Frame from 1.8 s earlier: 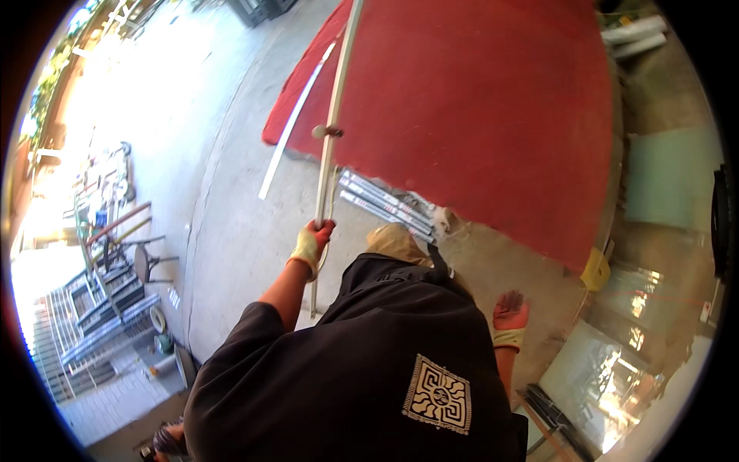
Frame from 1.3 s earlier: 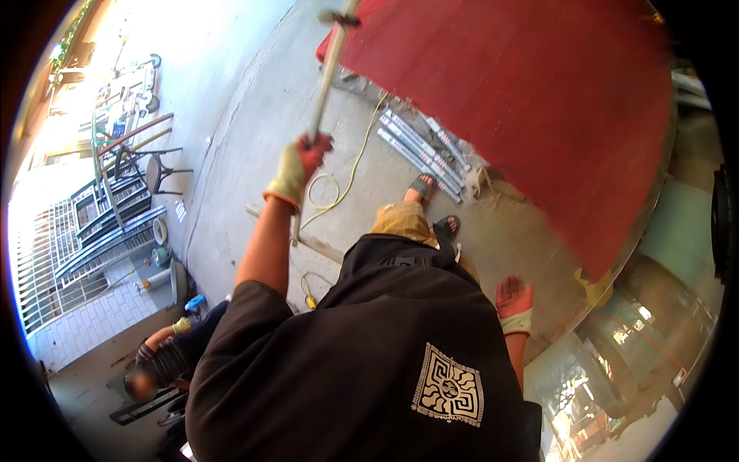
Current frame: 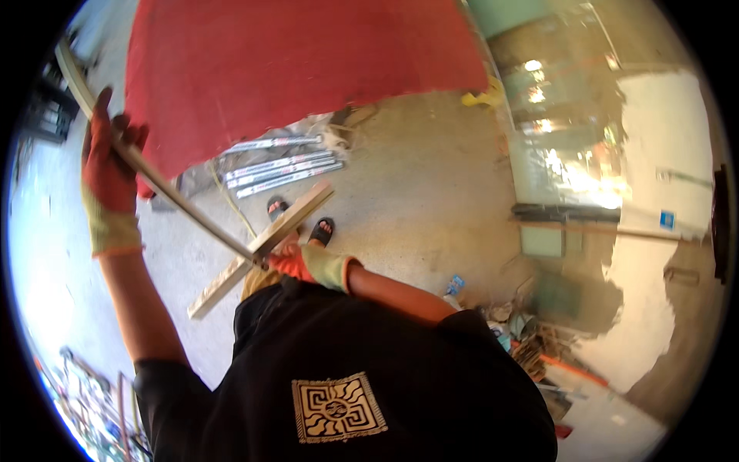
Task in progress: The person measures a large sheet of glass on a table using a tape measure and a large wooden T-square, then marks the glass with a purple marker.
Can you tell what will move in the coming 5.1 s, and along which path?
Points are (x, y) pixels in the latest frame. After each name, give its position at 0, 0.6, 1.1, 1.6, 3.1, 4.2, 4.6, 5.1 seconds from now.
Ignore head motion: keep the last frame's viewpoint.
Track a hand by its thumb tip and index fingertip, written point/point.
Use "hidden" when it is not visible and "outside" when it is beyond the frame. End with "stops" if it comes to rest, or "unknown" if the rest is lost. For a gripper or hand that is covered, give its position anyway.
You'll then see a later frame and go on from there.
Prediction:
long metal T-shaped glass cutter: (144, 170) (176, 140) (198, 162) (208, 171) (240, 79) (183, 99) (176, 103) (173, 104)
left hand: (98, 121)/(112, 94) (166, 124)/(192, 109) (173, 115)/(192, 108) (178, 106)/(194, 103) (237, 90)/(247, 98) (186, 119)/(198, 127) (176, 124)/(188, 126) (170, 127)/(181, 128)
right hand: (277, 254)/(275, 261) (269, 287)/(273, 249) (256, 255)/(249, 256) (262, 237)/(259, 236) (303, 221)/(297, 222) (245, 237)/(240, 255) (238, 244)/(235, 258) (235, 246)/(233, 261)

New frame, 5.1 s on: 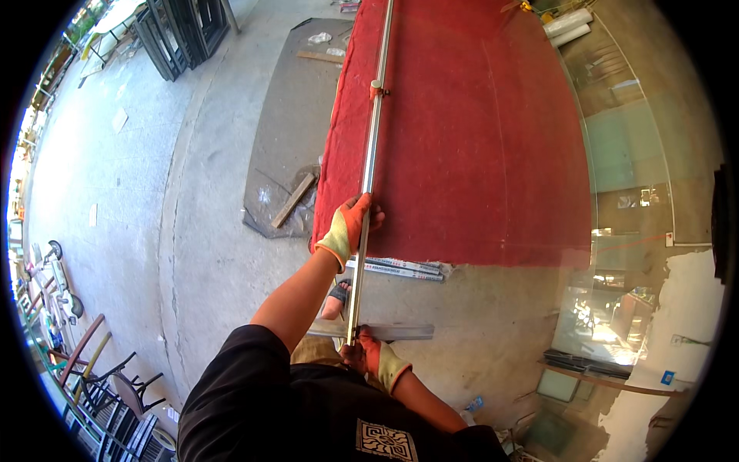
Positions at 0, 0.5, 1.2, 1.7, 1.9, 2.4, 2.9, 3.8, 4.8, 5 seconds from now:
long metal T-shaped glass cutter: (369, 167) (367, 169) (354, 173) (411, 174) (438, 171) (519, 194) (568, 229) (612, 272) (618, 354) (614, 365)
left hand: (368, 195)/(374, 200) (371, 193)/(374, 200) (376, 194)/(378, 203) (448, 206)/(448, 209) (474, 206)/(470, 212) (551, 219)/(547, 227) (582, 246)/(578, 252) (615, 330)/(613, 328) (607, 297)/(604, 294) (604, 292)/(600, 287)
right hand: (364, 328)/(349, 337) (362, 328)/(347, 335) (364, 328)/(350, 335) (446, 326)/(428, 328) (470, 325)/(452, 329) (544, 314)/(532, 319) (588, 317)/(580, 319) (613, 386)/(606, 382) (638, 354)/(630, 350) (623, 353)/(618, 349)

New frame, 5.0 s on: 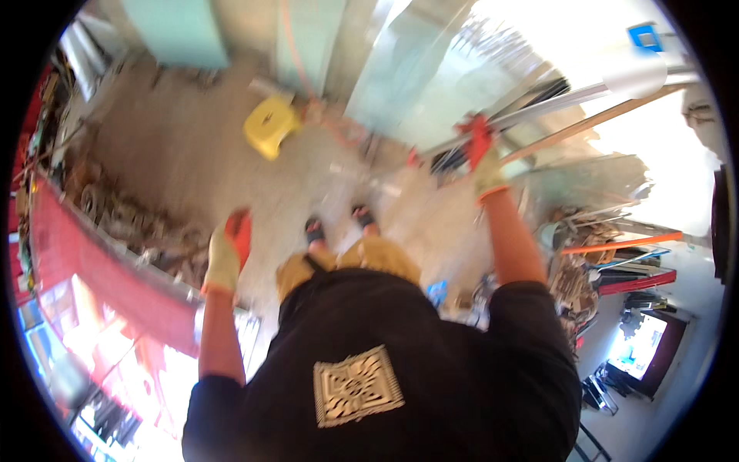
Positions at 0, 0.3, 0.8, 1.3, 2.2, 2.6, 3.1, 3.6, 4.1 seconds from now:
long metal T-shaped glass cutter: (502, 122) (501, 93) (455, 99) stops
left hand: (248, 221)/(247, 213) (294, 236)/(292, 229) (329, 325)/(325, 324) (348, 311)/(344, 307) (405, 285)/(402, 283) (387, 280)/(383, 278) (319, 251)/(319, 252) (161, 287)/(159, 284) (86, 230)/(87, 230)
right hand: (480, 116)/(467, 114) (472, 98)/(465, 100) (470, 61)/(465, 67) (402, 133)/(405, 132) (409, 128)/(414, 127) (383, 135)/(385, 135) (266, 143)/(269, 145) (284, 102)/(291, 102) (199, 82)/(204, 84)

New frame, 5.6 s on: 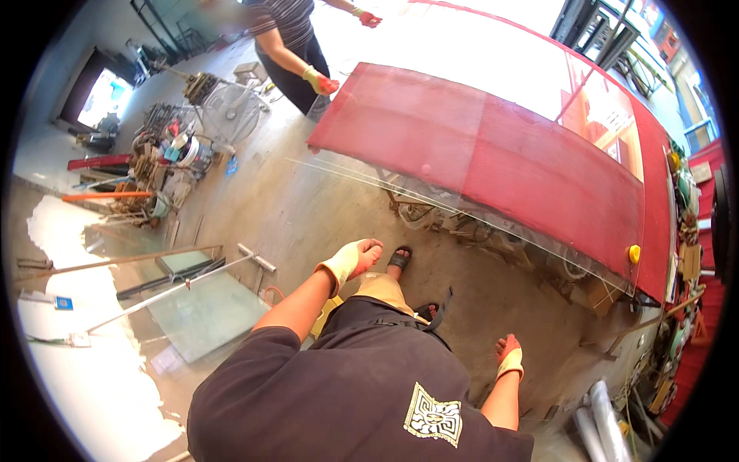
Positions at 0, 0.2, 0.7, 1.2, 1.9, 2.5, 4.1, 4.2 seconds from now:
large clear glass sheet: (410, 127) (410, 127) (408, 137) (415, 130) (440, 150) (454, 186) (481, 179) (483, 178)
left hand: (379, 250)/(382, 248) (357, 241)/(359, 241) (298, 167)/(289, 166) (302, 166)/(304, 172) (338, 214)/(337, 226) (427, 298)/(428, 307) (426, 246)/(433, 254) (427, 243)/(434, 250)
right hand: (510, 335)/(504, 337) (495, 328)/(492, 333) (476, 289)/(473, 295) (469, 313)/(467, 323) (469, 307)/(469, 312) (465, 291)/(454, 295) (560, 285)/(552, 298) (560, 282)/(552, 296)

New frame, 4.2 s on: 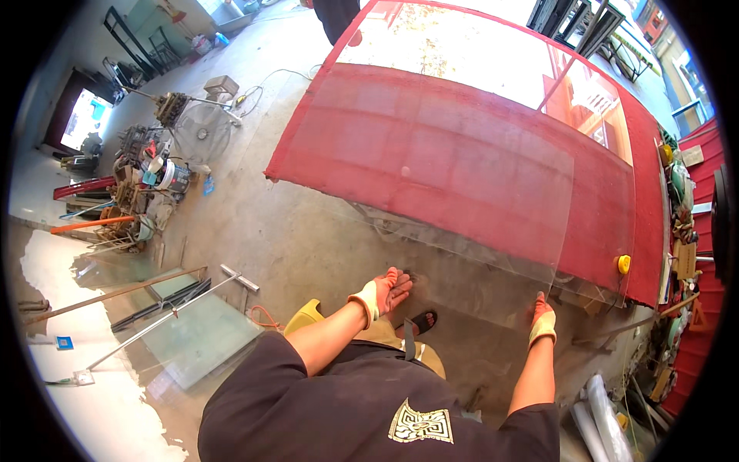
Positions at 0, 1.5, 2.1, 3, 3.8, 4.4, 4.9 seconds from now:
large clear glass sheet: (450, 194) (462, 180) (468, 166) (442, 168) stops
large wooden T-square: (647, 321) (647, 321) (647, 321) (647, 321) (634, 324) (623, 386) (648, 412)
left hand: (394, 269)/(403, 275) (399, 236)/(405, 239) (410, 250)/(413, 257) (512, 299)/(502, 301) (512, 393)/(506, 391) (482, 372)/(476, 368) (507, 380)/(501, 375)
right hand: (543, 292)/(535, 307) (494, 361)/(488, 367) (508, 401)/(499, 404) (635, 342)/(633, 342) (676, 291)/(676, 299) (667, 384)/(663, 384) unknown

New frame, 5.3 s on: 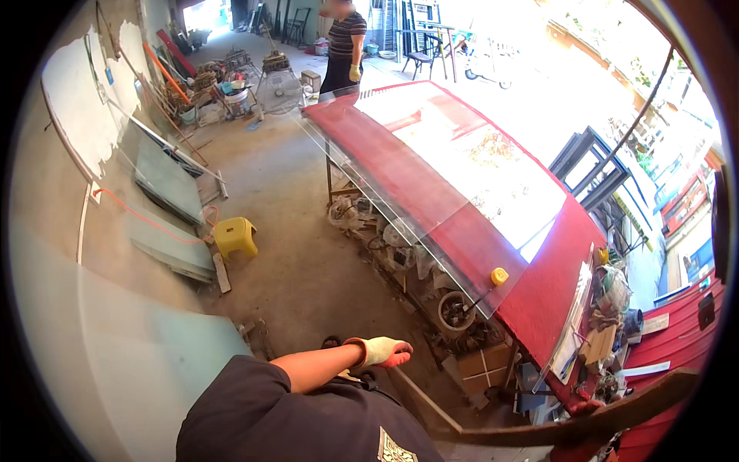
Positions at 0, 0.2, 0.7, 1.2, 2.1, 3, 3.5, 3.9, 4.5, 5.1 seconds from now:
large wooden T-square: (508, 434) (492, 389) (425, 307) (425, 232) (417, 197) (425, 210) (434, 210) (438, 207) (439, 195) (442, 191)
left hand: (407, 359)/(411, 351) (368, 334)/(365, 328) (290, 248)/(300, 262) (294, 198)/(298, 205) (324, 194)/(322, 200) (329, 193)/(328, 207) (331, 197)/(331, 211) (336, 209)/(329, 228) (353, 196)/(351, 215) (290, 298)/(281, 309)
right hand: (610, 418)/(596, 410) (632, 375)/(625, 347) (701, 220)/(692, 194) (571, 172)/(566, 165) (468, 246)/(480, 241) (463, 248)/(474, 243) (467, 251)/(476, 246) (469, 254)/(479, 247) (464, 250)/(473, 244) (461, 255)/(474, 247)

